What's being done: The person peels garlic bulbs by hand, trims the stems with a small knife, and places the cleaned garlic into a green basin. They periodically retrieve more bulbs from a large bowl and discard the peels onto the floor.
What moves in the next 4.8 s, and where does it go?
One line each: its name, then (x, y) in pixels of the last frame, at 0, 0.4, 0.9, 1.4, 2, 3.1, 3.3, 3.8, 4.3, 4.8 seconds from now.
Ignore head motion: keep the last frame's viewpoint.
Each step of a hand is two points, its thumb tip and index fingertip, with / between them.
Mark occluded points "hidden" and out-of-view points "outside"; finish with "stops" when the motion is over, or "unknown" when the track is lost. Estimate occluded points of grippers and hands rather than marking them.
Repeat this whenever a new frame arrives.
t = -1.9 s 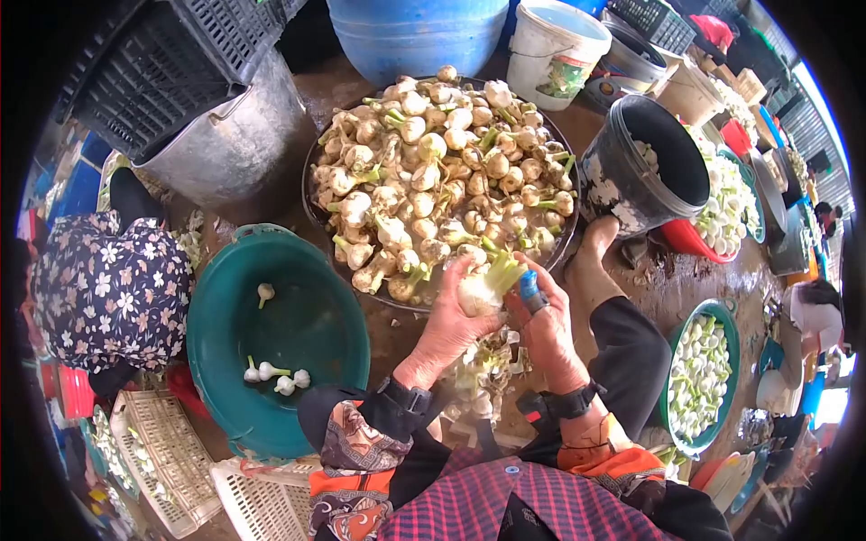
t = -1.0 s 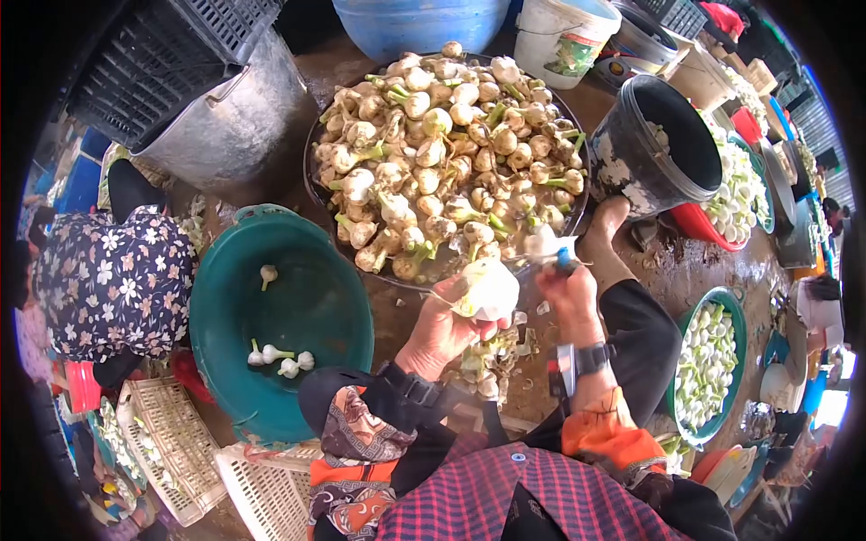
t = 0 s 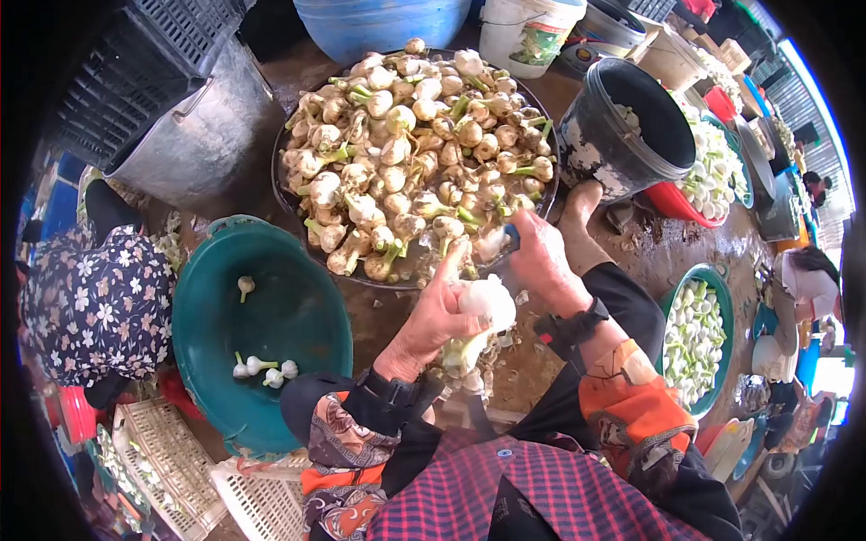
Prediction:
small blue-handled knife: (510, 237) (498, 296) (506, 256) (492, 237) (328, 203) (513, 247) (520, 249) (507, 269) (492, 291) (543, 244)
garlic bulb with green stem: (486, 306) (472, 288) (472, 287) (470, 274) (391, 259) (434, 176) stops
garlic bulb with long green stem: (325, 187) (325, 187) (325, 187) (325, 187) (317, 183) (463, 266) (471, 250) (439, 289) (461, 284) (435, 281)
left hand: (489, 321)/(464, 247) (481, 306)/(438, 234) (480, 308)/(442, 233) (471, 290)/(444, 240) (373, 251)/(384, 252) (459, 279)/(478, 251) (427, 236)/(461, 249) (402, 257)/(440, 260) (464, 260)/(452, 218) (400, 244)/(444, 218)
right hand: (514, 244)/(514, 226) (509, 289)/(490, 267) (512, 265)/(508, 257) (484, 231)/(478, 234) (329, 198)/(307, 192) (504, 241)/(500, 216) (507, 242)/(501, 223) (578, 235)/(553, 226) (479, 286)/(473, 253) (544, 232)/(533, 224)

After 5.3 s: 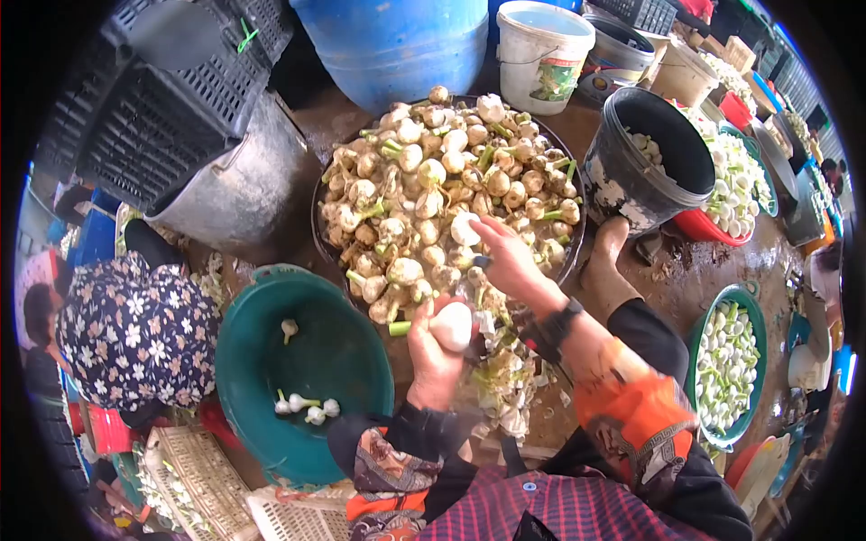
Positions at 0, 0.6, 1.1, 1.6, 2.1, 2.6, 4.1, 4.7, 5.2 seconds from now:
small blue-handled knife: (482, 261) (566, 269) (645, 325) (635, 329) (751, 352) (733, 286) (474, 288) (544, 294) (536, 331)
garlic bulb with green stem: (465, 229) (544, 266) (643, 330) (633, 331) hidden hidden hidden hidden hidden
garlic bulb with long green stem: (451, 326) (528, 335) (609, 370) (614, 370) (779, 345) hidden hidden hidden hidden
garlic bulb with green stem: hidden hidden hidden hidden hidden hidden (467, 288) (503, 298) (483, 301)
left hand: (423, 303)/(442, 299) (515, 299)/(510, 280) (599, 338)/(596, 310) (601, 336)/(596, 331) (764, 337)/(760, 324) (559, 342)/(561, 339) (488, 295)/(464, 262) (465, 280)/(490, 286) (485, 320)/(485, 279)
right hand: (490, 257)/(470, 224) (560, 262)/(538, 260) (653, 314)/(625, 305) (640, 317)/(629, 298) (754, 344)/(747, 322) (735, 281)/(726, 269) (462, 282)/(480, 235) (544, 307)/(530, 266) (555, 325)/(538, 307)

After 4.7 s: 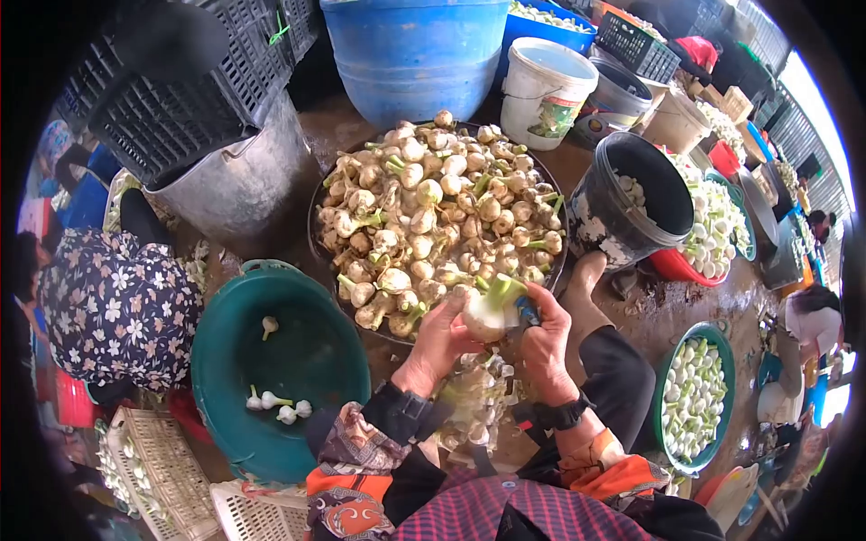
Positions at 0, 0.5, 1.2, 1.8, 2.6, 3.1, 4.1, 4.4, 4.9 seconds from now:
small blue-handled knife: (526, 310) (513, 347) (517, 315) (514, 360) (632, 250) (502, 253) (512, 314) (514, 324) (515, 336)
garlic bulb with green stem: (489, 311) (472, 310) (491, 329) (498, 325) hidden hidden hidden hidden hidden
garlic bulb with green stem: hidden hidden hidden hidden hidden hidden (480, 312) (480, 315) (457, 308)
left hand: (457, 290)/(477, 299) (474, 326)/(475, 291) (481, 329)/(494, 303) (478, 305)/(490, 313) (512, 354)/(495, 363) (502, 323)/(505, 326) (488, 332)/(485, 315) (456, 292)/(478, 312) (431, 300)/(469, 295)
right hand: (525, 321)/(517, 283) (531, 343)/(517, 326) (523, 322)/(516, 302) (506, 349)/(516, 302) (630, 255)/(624, 241) (492, 238)/(491, 237) (506, 314)/(494, 288) (506, 299)/(503, 279) (516, 332)/(508, 328)

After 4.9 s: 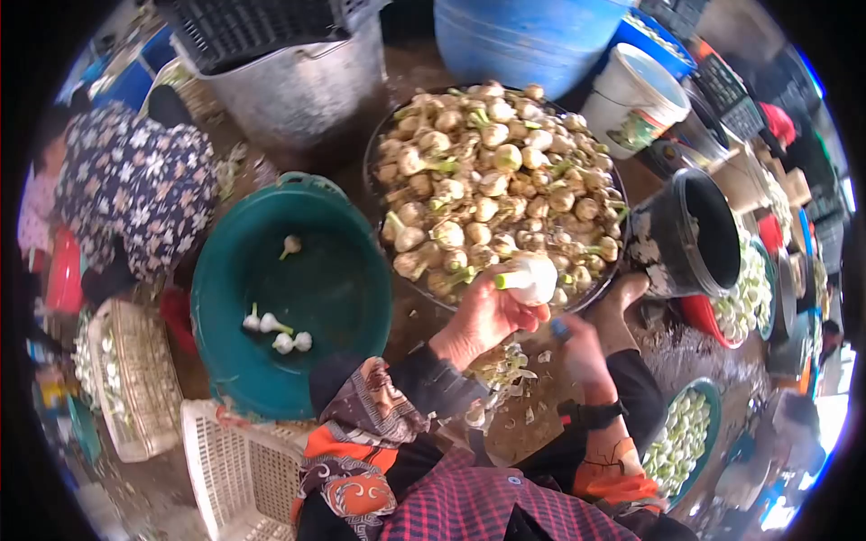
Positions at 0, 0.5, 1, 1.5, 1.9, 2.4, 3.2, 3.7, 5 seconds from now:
small blue-handled knife: (559, 329) (556, 298) (579, 326) (581, 281) (562, 359) (726, 396) (568, 216) (568, 281) (580, 306)
garlic bulb with green stem: (530, 280) (534, 299) (548, 312) (562, 335) (553, 310) (722, 389) hidden hidden hidden
garlic bulb with short stem: hidden hidden hidden hidden hidden hidden (568, 208) (546, 285) (554, 295)
left hand: (508, 263)/(544, 271) (537, 293)/(545, 290) (547, 293)/(557, 292) (570, 351)/(574, 304) (541, 294)/(552, 300) (535, 375)/(525, 350) (542, 294)/(546, 298) (547, 299)/(545, 255) (563, 317)/(554, 268)
right hand: (562, 325)/(554, 318) (563, 309)/(563, 290) (568, 334)/(569, 303) (585, 287)/(580, 275) (557, 351)/(582, 297) (728, 393)/(732, 379) (575, 208)/(570, 193) (569, 276)/(564, 254) (575, 296)/(570, 291)

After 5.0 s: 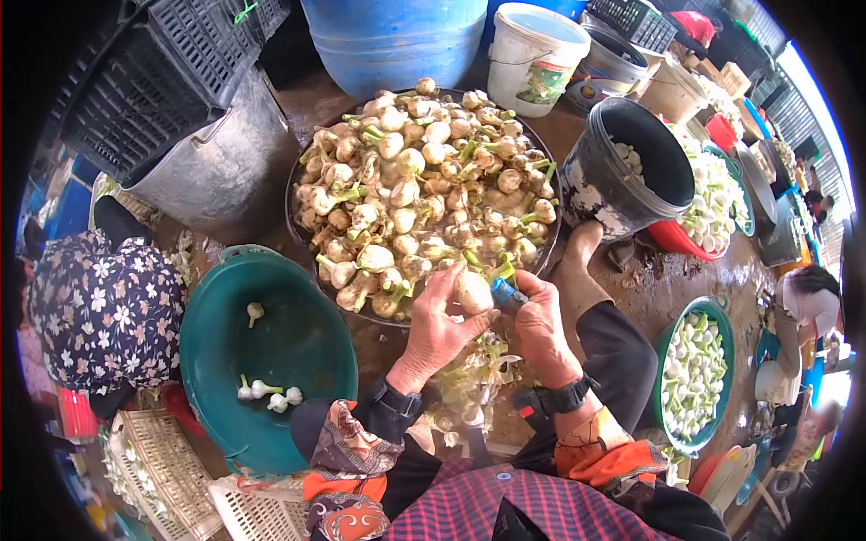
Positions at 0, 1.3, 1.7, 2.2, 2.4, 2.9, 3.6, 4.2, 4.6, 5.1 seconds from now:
small blue-handled knife: (505, 292) (490, 306) (498, 297) (516, 308) (493, 318) (509, 279) (469, 316) (343, 378) (288, 334) (248, 338)
garlic bulb with short stem: (474, 291) (464, 297) (474, 309) (477, 312) (473, 314) (475, 313) (435, 326) (253, 412) hidden hidden
left hand: (490, 310)/(466, 264) (462, 301)/(472, 274) (469, 309)/(485, 292) (489, 317)/(485, 309) (495, 326)/(483, 309) (490, 329)/(475, 284) (444, 338)/(441, 305) (242, 402)/(249, 404) (249, 386)/(230, 379) (284, 371)/(261, 357)
right hand: (496, 285)/(490, 280) (498, 319)/(487, 287) (499, 309)/(502, 291) (522, 313)/(506, 290) (513, 322)/(491, 309) (510, 284)/(507, 277) (478, 321)/(465, 304) (335, 380)/(326, 369) (295, 328)/(275, 300) (253, 332)/(233, 315)

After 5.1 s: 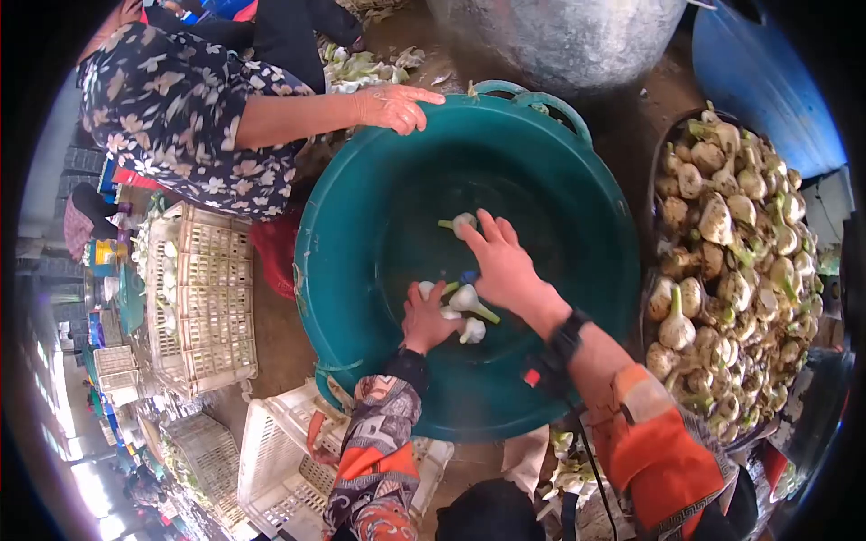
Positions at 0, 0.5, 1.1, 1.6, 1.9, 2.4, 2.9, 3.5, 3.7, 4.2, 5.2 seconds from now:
small blue-handled knife: (470, 277) (479, 295) (491, 306) hidden hidden hidden hidden hidden hidden hidden outside
bunch of peeled garlic bulbs: (455, 308) (457, 315) (476, 309) (783, 487) hidden hidden hidden hidden hidden hidden outside
left hand: (461, 324)/(441, 282) (451, 310)/(438, 286) (470, 295)/(468, 274) unknown
right hand: (482, 274)/(468, 228) (484, 293)/(476, 277) (487, 301)/(478, 289) unknown

